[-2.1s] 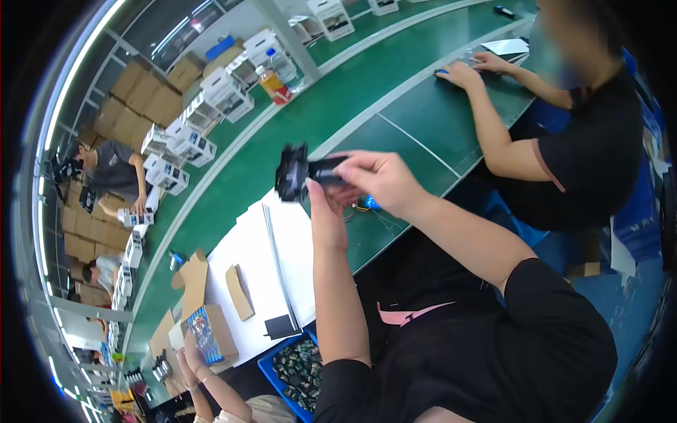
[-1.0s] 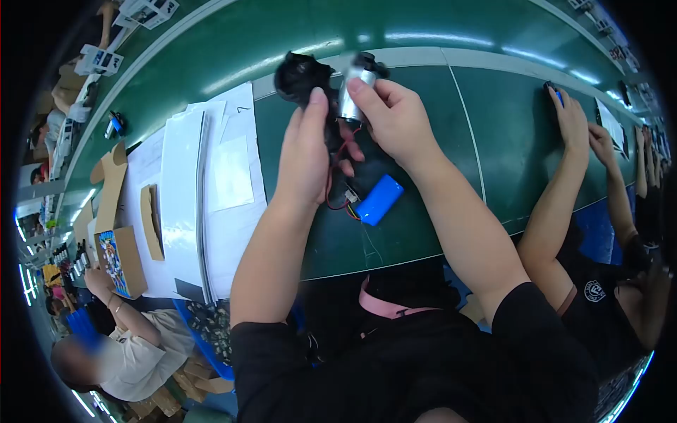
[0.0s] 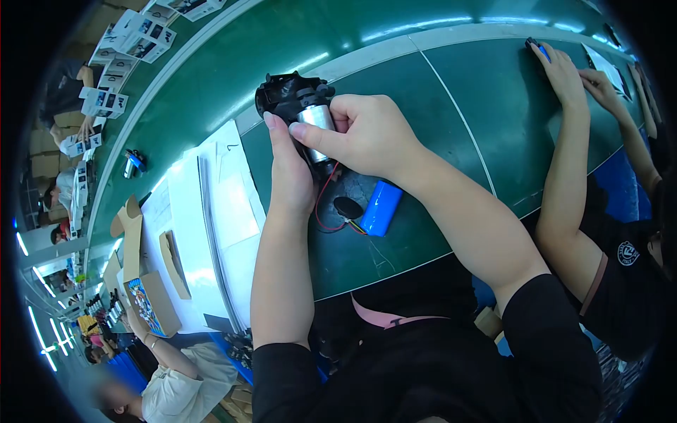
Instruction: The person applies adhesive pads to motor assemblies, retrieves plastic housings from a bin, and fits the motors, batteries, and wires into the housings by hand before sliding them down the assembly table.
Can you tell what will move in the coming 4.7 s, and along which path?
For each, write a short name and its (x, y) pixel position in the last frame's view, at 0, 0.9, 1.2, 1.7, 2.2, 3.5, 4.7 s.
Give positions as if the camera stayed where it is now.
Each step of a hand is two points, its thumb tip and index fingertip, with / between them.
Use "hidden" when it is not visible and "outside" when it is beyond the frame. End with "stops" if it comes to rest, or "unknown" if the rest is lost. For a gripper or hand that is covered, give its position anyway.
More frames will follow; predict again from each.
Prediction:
black plastic housing: (293, 106) (294, 97) (287, 94) (272, 107) (268, 115) (253, 125) (300, 158)
silver cylindrical motor: (318, 131) (317, 132) (299, 136) (293, 149) (286, 152) (291, 169) (317, 202)
blue battery pack: (381, 208) (381, 208) (381, 208) (381, 208) (381, 208) (381, 208) (385, 272)
left hand: (260, 114)/(317, 96) (251, 124)/(319, 97) (249, 117)/(314, 118) (262, 126)/(294, 126) (259, 127)/(282, 133) (258, 148)/(277, 142) (300, 181)/(293, 227)
right hand: (296, 138)/(343, 143) (298, 140)/(346, 140) (311, 100)/(328, 133) (312, 102)/(330, 129) (300, 118)/(319, 145) (271, 202)/(291, 180) (384, 316)/(368, 296)

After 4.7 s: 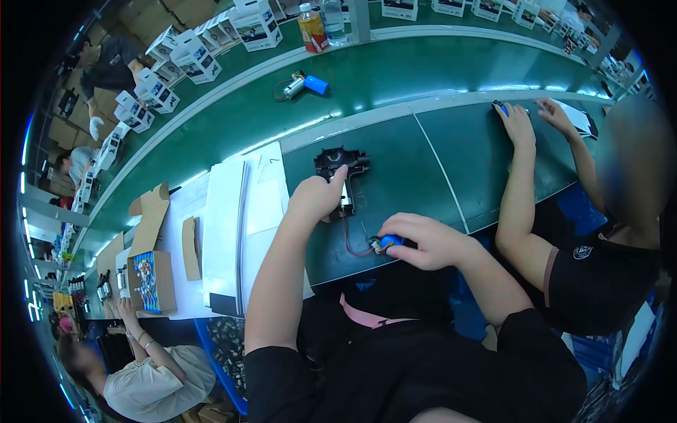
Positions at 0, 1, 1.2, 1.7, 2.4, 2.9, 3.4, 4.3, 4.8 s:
black plastic housing: (338, 166) (323, 176) (323, 176) (323, 176) (323, 176) (323, 176) (319, 180) (315, 177) (319, 181)
silver cylindrical motor: (345, 198) (330, 198) (330, 198) (330, 198) (330, 198) (330, 198) (323, 201) (324, 199) (328, 197)
blue battery pack: (391, 242) (357, 181) (339, 164) (334, 160) (330, 162) (330, 165) hidden hidden (335, 162)
left hand: (346, 168)/(329, 206) (308, 187)/(314, 173) (299, 178)/(298, 163) (289, 173)/(291, 168) (291, 174)/(294, 169) (301, 173)/(293, 161) (303, 172)/(296, 180) (296, 168)/(300, 168) (297, 176)/(299, 176)
right hand: (394, 256)/(383, 239) (344, 206)/(326, 175) (320, 169)/(312, 160) (321, 166)/(314, 155) (320, 168)/(311, 159) (321, 168)/(313, 158) (313, 186)/(298, 162) (305, 179)/(297, 160) (300, 179)/(293, 167)

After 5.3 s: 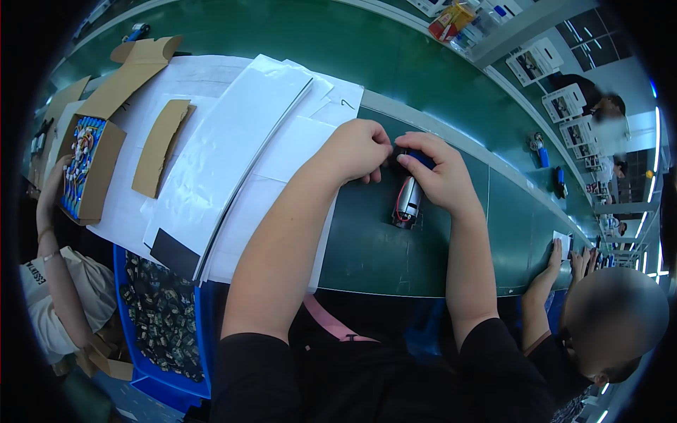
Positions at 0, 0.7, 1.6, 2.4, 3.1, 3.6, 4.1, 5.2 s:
black plastic housing: hidden hidden (411, 171) (409, 191) (422, 192) (430, 206) (431, 207) (425, 205)
silver cylindrical motor: (408, 198) (409, 197) (394, 192) (406, 217) (418, 215) (432, 225) stops
blue battery pack: (420, 159) hidden (424, 160) (418, 183) (419, 185) (428, 201) stops
left hand: (387, 148)/(386, 154) (388, 142)/(386, 143) (402, 150)/(398, 144) (403, 201)/(398, 195) (405, 207)/(401, 196) (410, 232)/(418, 217) (428, 243)/(430, 226) (415, 265)/(434, 239)
right hand: (404, 161)/(402, 143) (405, 157)/(400, 142) (452, 174)/(457, 167) (447, 185)/(438, 172) (423, 252)/(440, 238) (447, 250)/(453, 248) (445, 260)/(452, 258) (440, 256)/(449, 258)

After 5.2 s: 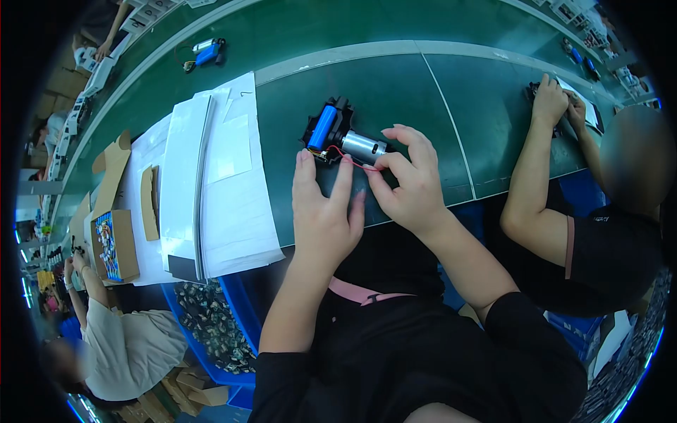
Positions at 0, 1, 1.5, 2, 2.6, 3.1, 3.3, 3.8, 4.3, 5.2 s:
left hand: (354, 192)/(346, 158) (361, 196)/(347, 161) (364, 197)/(360, 164) (368, 201)/(357, 164) unknown
right hand: (374, 170)/(383, 168) (388, 171)/(396, 164) (380, 167)/(391, 163) (383, 173)/(394, 163) (382, 168)/(391, 164) (393, 170)/(402, 162) (391, 170)/(397, 165) (383, 166)/(397, 161) (384, 161)/(399, 140) (381, 161)/(387, 138)

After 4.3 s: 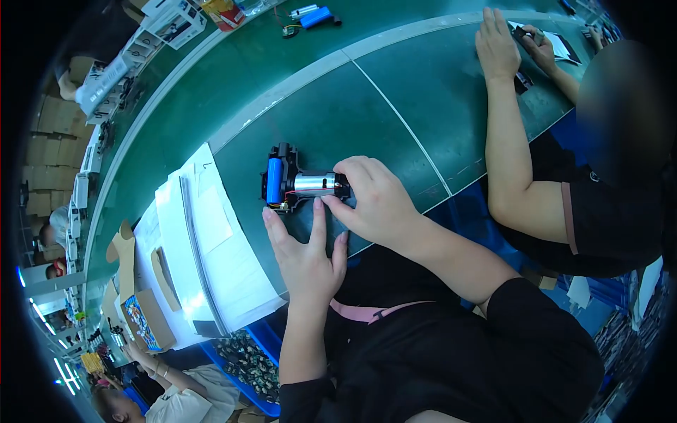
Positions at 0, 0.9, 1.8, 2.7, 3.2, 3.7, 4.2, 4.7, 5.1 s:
left hand: (339, 235)/(319, 204) (338, 233)/(321, 204) (335, 233)/(313, 204) (334, 233)/(300, 202) (335, 232)/(302, 202) (334, 230)/(295, 202) (341, 234)/(317, 202) (344, 235)/(330, 203) (346, 235)/(333, 204)

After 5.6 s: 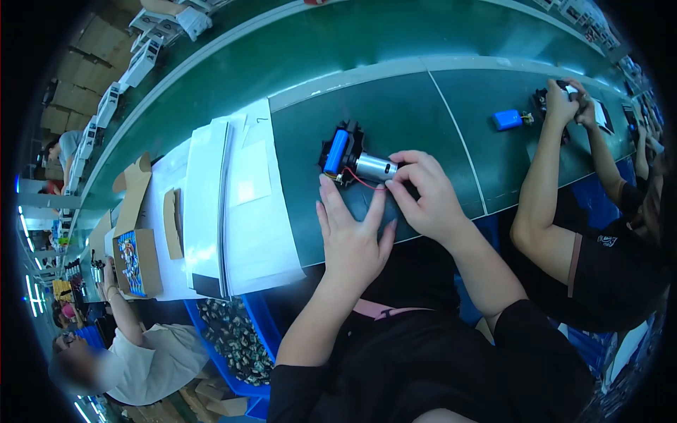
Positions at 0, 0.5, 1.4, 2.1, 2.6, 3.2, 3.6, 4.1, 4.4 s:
left hand: (389, 225)/(380, 186) (374, 219)/(364, 179) (372, 215)/(366, 175) (374, 213)/(364, 174) (375, 215)/(363, 180) (375, 214)/(370, 177) (377, 213)/(372, 181) (387, 217)/(378, 182) (389, 221)/(383, 184)
right hand: (393, 184)/(399, 180) (391, 190)/(394, 182) (389, 189)/(393, 182) (390, 186)/(396, 177) (385, 182)/(393, 165) (397, 179)/(397, 157) (392, 176)/(395, 144) (398, 182)/(393, 144) (398, 181)/(389, 147)

